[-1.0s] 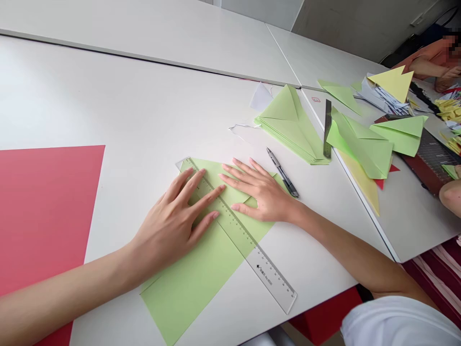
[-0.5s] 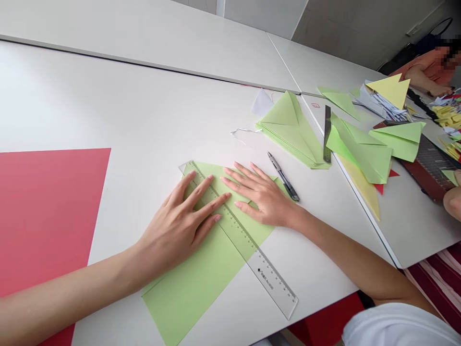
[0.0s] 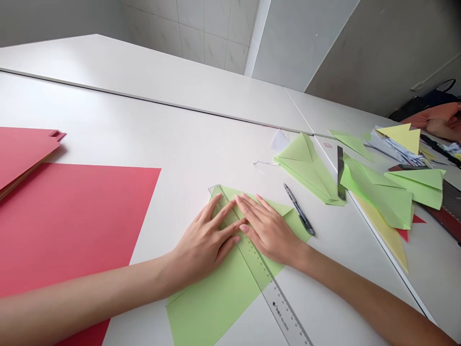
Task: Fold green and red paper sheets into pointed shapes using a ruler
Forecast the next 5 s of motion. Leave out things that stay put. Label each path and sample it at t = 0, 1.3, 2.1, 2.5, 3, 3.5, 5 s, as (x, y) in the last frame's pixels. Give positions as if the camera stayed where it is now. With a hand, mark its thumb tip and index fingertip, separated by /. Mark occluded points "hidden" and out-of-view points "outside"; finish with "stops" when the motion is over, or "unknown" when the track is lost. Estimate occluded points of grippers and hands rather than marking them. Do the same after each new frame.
folded green paper sheet: (230, 264) (227, 255) (227, 255) (229, 257) (231, 258) (231, 256) (231, 263)
clear plastic ruler: (258, 266) (256, 258) stops
black pen: (299, 210) (299, 210) (301, 194) (306, 199) (307, 199) stops
left hand: (239, 238)/(245, 222) (237, 234)/(239, 223) (236, 232)/(251, 212) (237, 232)/(252, 212) (239, 234)/(253, 212) (238, 234)/(252, 212) (239, 235)/(252, 217)
right hand: (240, 226)/(234, 199) (224, 226)/(234, 186) (273, 233)/(285, 201) (290, 230)/(288, 206) (293, 228)/(288, 205) (292, 226)/(291, 202) (281, 217)/(278, 222)

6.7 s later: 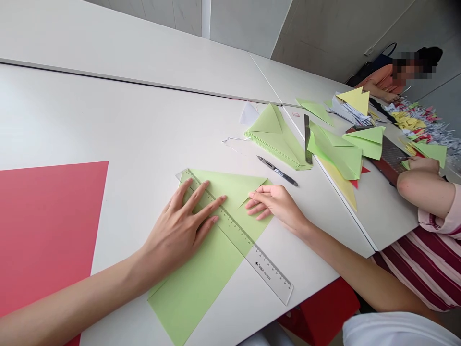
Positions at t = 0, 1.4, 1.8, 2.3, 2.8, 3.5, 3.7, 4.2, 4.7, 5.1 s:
folded green paper sheet: (208, 248) (207, 252) (207, 250) (206, 249) (206, 249) (205, 249) (204, 246) (203, 243) (205, 238) (208, 235)
right hand: (250, 193)/(251, 202) (247, 194)/(249, 205) (246, 194)/(250, 205) (245, 195)/(250, 206) (245, 194)/(250, 205) (245, 194)/(249, 205) (245, 193)/(249, 203) (233, 219)/(221, 215) (226, 230)/(225, 193) (233, 209)/(243, 179)

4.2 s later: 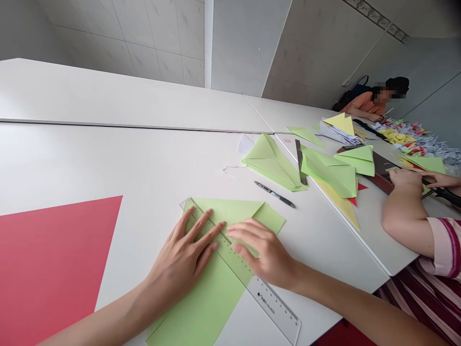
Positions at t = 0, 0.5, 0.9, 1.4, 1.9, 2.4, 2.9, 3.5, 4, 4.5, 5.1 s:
folded green paper sheet: (207, 272) (210, 267) (212, 263) (212, 262) (211, 263) (211, 265) (210, 269) (212, 279) (212, 275) (211, 271) (210, 268)
clear plastic ruler: (240, 268) (238, 259) (237, 257) (237, 258) (237, 257) (236, 257) (238, 260) (235, 267) (234, 265) (239, 265) (238, 265)
left hand: (215, 246)/(223, 224) (216, 245)/(226, 219) (216, 246)/(226, 219) (216, 245)/(225, 218) (215, 245)/(225, 219) (213, 246)/(224, 220) (215, 243)/(225, 220) (215, 249)/(222, 233) (215, 248)/(222, 235) (213, 245)/(225, 224) (214, 243)/(221, 224)
right hand: (235, 246)/(224, 242) (229, 257)/(228, 219) (235, 235)/(245, 205) (233, 230)/(249, 201) (239, 226)/(262, 196) (193, 250)/(214, 203) (240, 225)/(258, 198) (214, 227)/(215, 202) (192, 223)/(192, 199) (250, 221)/(249, 200) (244, 210)/(247, 198)

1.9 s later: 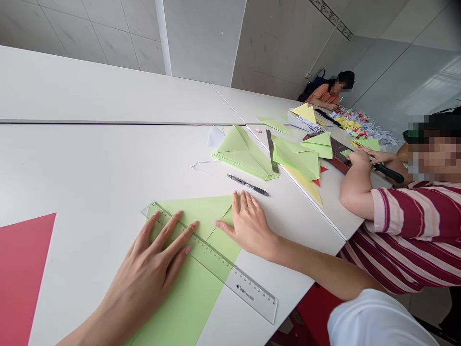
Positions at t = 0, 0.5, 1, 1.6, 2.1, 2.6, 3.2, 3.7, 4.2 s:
folded green paper sheet: (184, 274) (183, 277) (183, 280) (187, 290) (186, 286) (186, 281) (184, 278) (183, 264) (183, 230)
clear plastic ruler: (212, 260) (211, 261) (214, 263) (211, 272) (209, 269) (215, 268) (215, 267) (216, 287) (219, 297)
left hand: (187, 253)/(196, 223) (185, 254)/(195, 224) (187, 251)/(196, 224) (188, 258)/(195, 238) (187, 257)/(195, 240) (185, 253)/(197, 228) (186, 252)/(193, 228) outside/(240, 278) outside
right hand: (213, 226)/(235, 192) (159, 265)/(182, 207) (214, 226)/(232, 195) (184, 234)/(185, 206) (157, 234)/(156, 207) (225, 220)/(223, 198) (218, 209)/(221, 196) (214, 205)/(219, 205) (221, 192)/(225, 191)

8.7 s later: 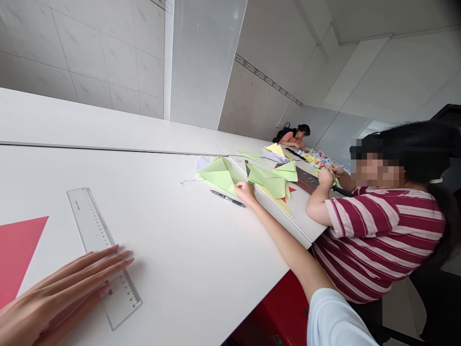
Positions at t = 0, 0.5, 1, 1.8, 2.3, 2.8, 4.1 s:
folded green paper sheet: (220, 174) (219, 172) (144, 257) (151, 329) (153, 334) (155, 321) (179, 272)
right hand: (232, 186)/(234, 185) (226, 178)/(228, 179) (172, 296)/(189, 285) (179, 236)/(172, 218) (173, 239)/(168, 217) (173, 243)/(170, 221) (201, 211)/(195, 201)

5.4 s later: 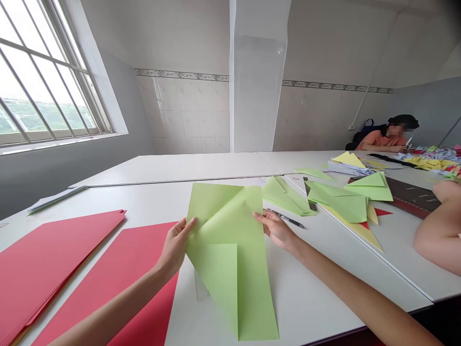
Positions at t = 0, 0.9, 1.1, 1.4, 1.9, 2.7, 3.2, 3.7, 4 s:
folded green paper sheet: (230, 250) (236, 250) (237, 250) (237, 249) (240, 249) (260, 254) (262, 256) (270, 256) (281, 256)
clear plastic ruler: (201, 281) (201, 281) (201, 281) (201, 281) (201, 281) (201, 281) (201, 281) (201, 281) (205, 242)
left hand: (201, 217)/(203, 220) (200, 221)/(205, 219) (200, 222)/(206, 220) (201, 222)/(207, 221) (206, 225)/(210, 229) (229, 262)/(237, 242) (238, 262)/(243, 242) (237, 278)/(246, 251) (213, 262)/(212, 240)
right hand: (252, 213)/(245, 215) (257, 212)/(259, 218) (257, 212)/(258, 219) (258, 211)/(255, 215) (257, 213)/(257, 217) (261, 221)/(258, 211) (257, 229)/(256, 216) (264, 225)/(260, 208) (263, 208)/(256, 206)

